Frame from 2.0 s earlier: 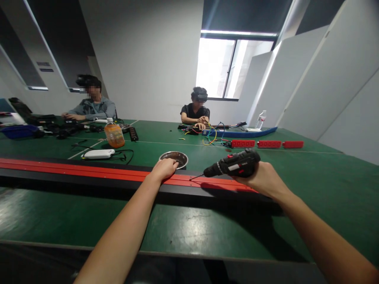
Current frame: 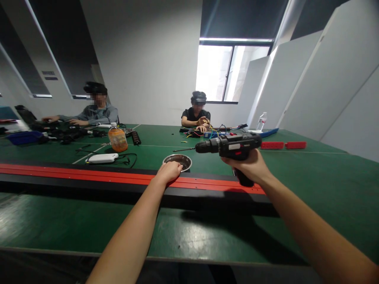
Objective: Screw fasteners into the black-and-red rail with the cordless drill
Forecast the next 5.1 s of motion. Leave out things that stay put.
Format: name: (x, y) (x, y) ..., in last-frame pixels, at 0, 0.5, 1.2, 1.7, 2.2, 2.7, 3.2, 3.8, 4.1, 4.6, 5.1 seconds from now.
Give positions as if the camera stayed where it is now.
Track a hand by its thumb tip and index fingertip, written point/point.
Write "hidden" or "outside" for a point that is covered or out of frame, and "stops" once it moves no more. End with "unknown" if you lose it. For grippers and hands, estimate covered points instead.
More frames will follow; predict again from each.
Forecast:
black cordless drill: (236, 148) (228, 154) (232, 154) (232, 154) (232, 155) (232, 154) (232, 154) (232, 154) (232, 154) (236, 156) (241, 159)
small dark screw: hidden hidden hidden (176, 137) (176, 136) (173, 134) (178, 136) (179, 136) (179, 136) (177, 151) (196, 178)
left hand: (183, 165)/(181, 169) (184, 167)/(181, 171) (182, 165)/(181, 167) (176, 142)/(174, 139) (175, 138)/(173, 135) (171, 137)/(170, 132) (174, 134)/(175, 135) (176, 134)/(177, 134) (177, 135)/(178, 135) (179, 163)/(182, 163) (185, 166)/(181, 171)
right hand: (224, 159)/(227, 154) (213, 162)/(218, 161) (217, 163)/(221, 168) (218, 162)/(221, 168) (218, 162)/(220, 166) (217, 163)/(219, 164) (218, 163)/(219, 166) (218, 163)/(219, 165) (218, 162)/(219, 164) (224, 166)/(227, 162) (240, 171)/(247, 169)

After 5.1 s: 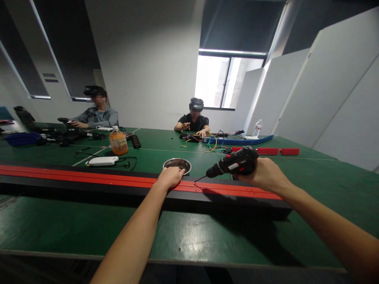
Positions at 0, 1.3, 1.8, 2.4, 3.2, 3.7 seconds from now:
black cordless drill: (238, 163) (218, 149) (207, 147) (225, 142) (225, 157) (226, 158)
small dark screw: hidden hidden hidden hidden (182, 158) (174, 143)
left hand: (185, 169)/(181, 174) (186, 171)/(181, 176) (186, 171)/(180, 176) (184, 172)/(183, 174) (183, 158)/(182, 158) (172, 142)/(170, 141)
right hand: (238, 175)/(244, 172) (226, 162)/(231, 155) (215, 156)/(219, 146) (224, 156)/(229, 151) (212, 166)/(216, 171) (213, 166)/(216, 173)

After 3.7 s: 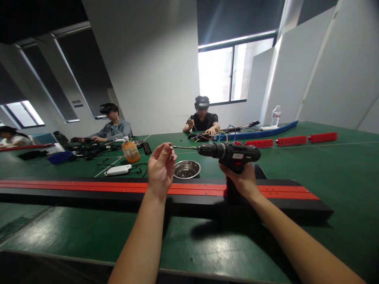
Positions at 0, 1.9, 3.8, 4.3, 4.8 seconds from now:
black cordless drill: (235, 156) (255, 163) hidden (241, 153) (240, 155)
small dark screw: (172, 147) (207, 193) hidden hidden hidden
left hand: (170, 146)/(169, 145) (192, 173)/(190, 177) (192, 172)/(188, 178) (192, 174)/(190, 177) (190, 169)/(189, 170)
right hand: (220, 166)/(225, 174) (258, 178)/(259, 172) unknown

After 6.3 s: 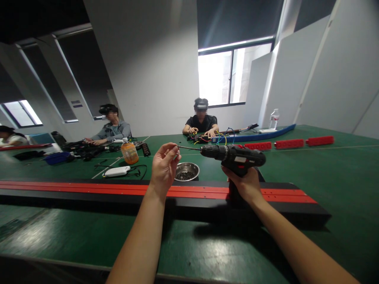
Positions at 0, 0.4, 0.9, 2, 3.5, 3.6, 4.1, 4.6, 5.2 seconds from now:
black cordless drill: (238, 159) (238, 159) (240, 160) (246, 161) hidden (242, 154) (233, 158) (239, 157) (238, 157)
small dark screw: (178, 147) (178, 147) (179, 145) (205, 187) hidden hidden hidden hidden hidden
left hand: (178, 149)/(173, 145) (178, 148)/(174, 145) (184, 175)/(184, 175) (186, 175)/(186, 178) (188, 175)/(185, 181) (188, 175)/(185, 181) (188, 175)/(185, 180) (187, 178)/(187, 183) (183, 162)/(182, 162)
right hand: (222, 169)/(227, 173) (223, 169)/(227, 173) (223, 168)/(229, 174) (249, 175)/(256, 170) unknown

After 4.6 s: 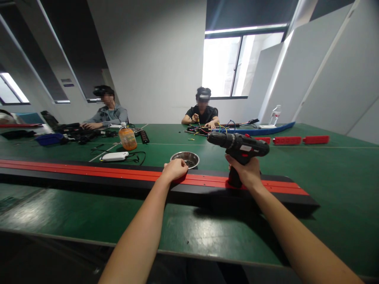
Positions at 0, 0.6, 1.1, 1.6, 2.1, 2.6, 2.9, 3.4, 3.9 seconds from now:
small dark screw: hidden (184, 148) (181, 133) (184, 139) hidden hidden hidden hidden hidden
small dark screw: hidden hidden hidden hidden hidden hidden hidden (187, 145) (182, 130)
left hand: (187, 167)/(186, 171) (185, 150)/(184, 150) (180, 132)/(180, 134) (185, 137)/(183, 142) (188, 164)/(186, 169) (189, 164)/(187, 169) (191, 166)/(188, 169) (189, 146)/(187, 147) (182, 131)/(181, 132)

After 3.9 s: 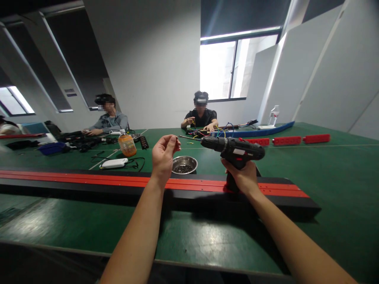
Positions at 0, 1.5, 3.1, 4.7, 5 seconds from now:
black cordless drill: (237, 152) (238, 152) (234, 148) (240, 143) (236, 148)
small dark screw: (176, 136) (179, 136) (201, 180) hidden hidden
left hand: (176, 138)/(176, 138) (179, 135)/(179, 136) (188, 168)/(186, 173) stops
right hand: (222, 162)/(226, 168) (222, 161)/(226, 167) (240, 161)/(246, 156) (228, 158)/(233, 154) (221, 158)/(227, 159)

